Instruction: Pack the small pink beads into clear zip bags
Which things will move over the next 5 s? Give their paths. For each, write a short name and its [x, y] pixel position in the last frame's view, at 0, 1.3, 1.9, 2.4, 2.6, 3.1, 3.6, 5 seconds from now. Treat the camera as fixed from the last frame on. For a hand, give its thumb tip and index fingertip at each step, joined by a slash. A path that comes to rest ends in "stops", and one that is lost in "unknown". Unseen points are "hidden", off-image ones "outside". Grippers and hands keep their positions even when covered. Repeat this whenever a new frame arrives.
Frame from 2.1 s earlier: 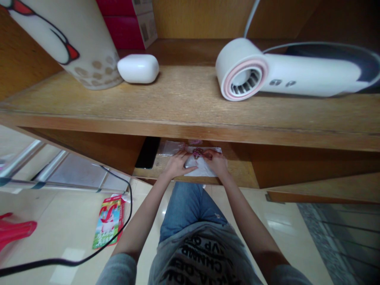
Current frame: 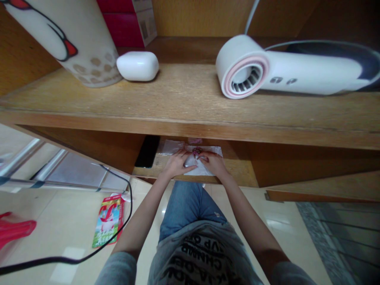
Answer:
small clear zip bag: [190, 159] [190, 159] [190, 160] [199, 155] [201, 155] [201, 162] [202, 164] [201, 166]
left hand: [196, 167]/[192, 156] [195, 167]/[193, 156] [195, 168]/[192, 151] [195, 155]/[195, 149] [197, 157]/[198, 159] [197, 159]/[200, 162] [197, 159]/[197, 161] [199, 162]/[197, 162]
right hand: [201, 158]/[198, 157] [197, 160]/[196, 159] [196, 162]/[195, 163] [208, 155]/[205, 154] [209, 157]/[207, 152] [209, 161]/[206, 160] [211, 160]/[208, 162] [205, 162]/[204, 161]

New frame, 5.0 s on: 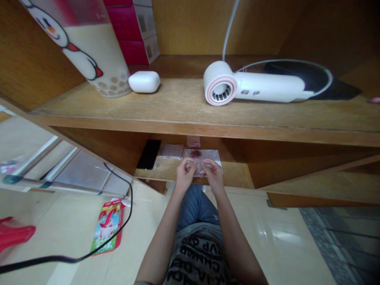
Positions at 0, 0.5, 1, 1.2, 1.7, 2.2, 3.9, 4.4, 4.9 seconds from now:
small clear zip bag: [199, 167] [199, 168] [199, 168] [200, 168] [200, 168] [200, 167] [194, 141] stops
left hand: [196, 162]/[195, 163] [197, 161]/[195, 163] [198, 164]/[195, 164] [199, 164]/[195, 164] [200, 164]/[197, 164] [197, 162]/[196, 164] [174, 151]/[175, 154] [177, 149]/[178, 151] [186, 159]/[183, 143]
right hand: [201, 163]/[201, 162] [202, 163]/[202, 164] [201, 164]/[199, 164] [201, 165]/[199, 163] [201, 164]/[200, 164] [204, 162]/[200, 162] [201, 137]/[202, 133] [221, 142]/[220, 143] [221, 142]/[221, 145]

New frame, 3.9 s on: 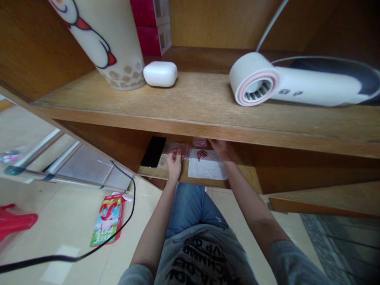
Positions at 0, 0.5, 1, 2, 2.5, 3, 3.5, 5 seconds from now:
small clear zip bag: [179, 150] [180, 151] [184, 149] [185, 150] [185, 151] [193, 154] [195, 156] [195, 157]
left hand: [180, 150]/[181, 153] [184, 149]/[184, 150] [193, 159]/[190, 142] [191, 159]/[189, 144] [190, 162]/[190, 145] [200, 162]/[196, 147] [203, 165]/[197, 151] [203, 165]/[198, 152]
right hand: [208, 137]/[209, 133] [230, 143]/[228, 144] [230, 143]/[229, 146] [230, 143]/[228, 147] [230, 143]/[229, 147] [231, 143]/[229, 147] [224, 146]/[223, 147] [206, 155]/[205, 154]

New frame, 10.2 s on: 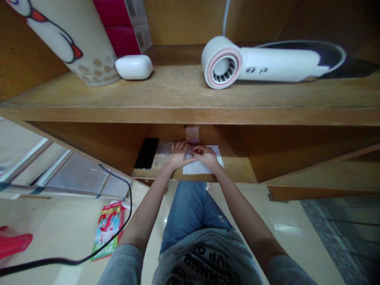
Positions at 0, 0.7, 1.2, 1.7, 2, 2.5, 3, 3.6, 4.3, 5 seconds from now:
small clear zip bag: [189, 154] [189, 153] [189, 153] [189, 153] [189, 153] [189, 153] [189, 153] [189, 153] [188, 154] [197, 146]
left hand: [197, 161]/[191, 148] [197, 160]/[191, 148] [197, 160]/[190, 147] [197, 160]/[191, 148] [197, 160]/[191, 148] [197, 160]/[191, 148] [197, 160]/[190, 147] [197, 160]/[190, 147] [197, 160]/[190, 148] [197, 161]/[189, 140]
right hand: [193, 152]/[192, 151] [199, 155]/[200, 153] [199, 155]/[200, 153] [199, 155]/[197, 154] [196, 153]/[194, 152] [199, 154]/[198, 152] [200, 155]/[201, 153] [197, 154]/[196, 153] [189, 153]/[189, 154] [202, 141]/[200, 140]

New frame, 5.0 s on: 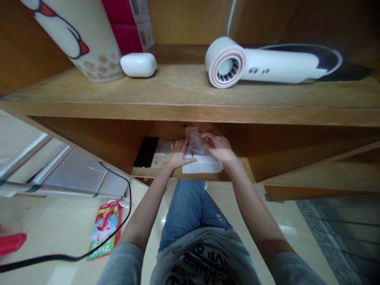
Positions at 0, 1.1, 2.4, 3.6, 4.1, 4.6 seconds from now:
small clear zip bag: [197, 146] [203, 156] [205, 158] [204, 161] [204, 162] [205, 164]
left hand: [196, 160]/[189, 139] [198, 155]/[199, 157] [201, 154]/[201, 155] [201, 154]/[201, 153] [201, 154]/[201, 154] [203, 157]/[202, 157]
right hand: [202, 140]/[200, 140] [211, 152]/[207, 152] [209, 155]/[208, 156] [208, 156]/[206, 155] stops

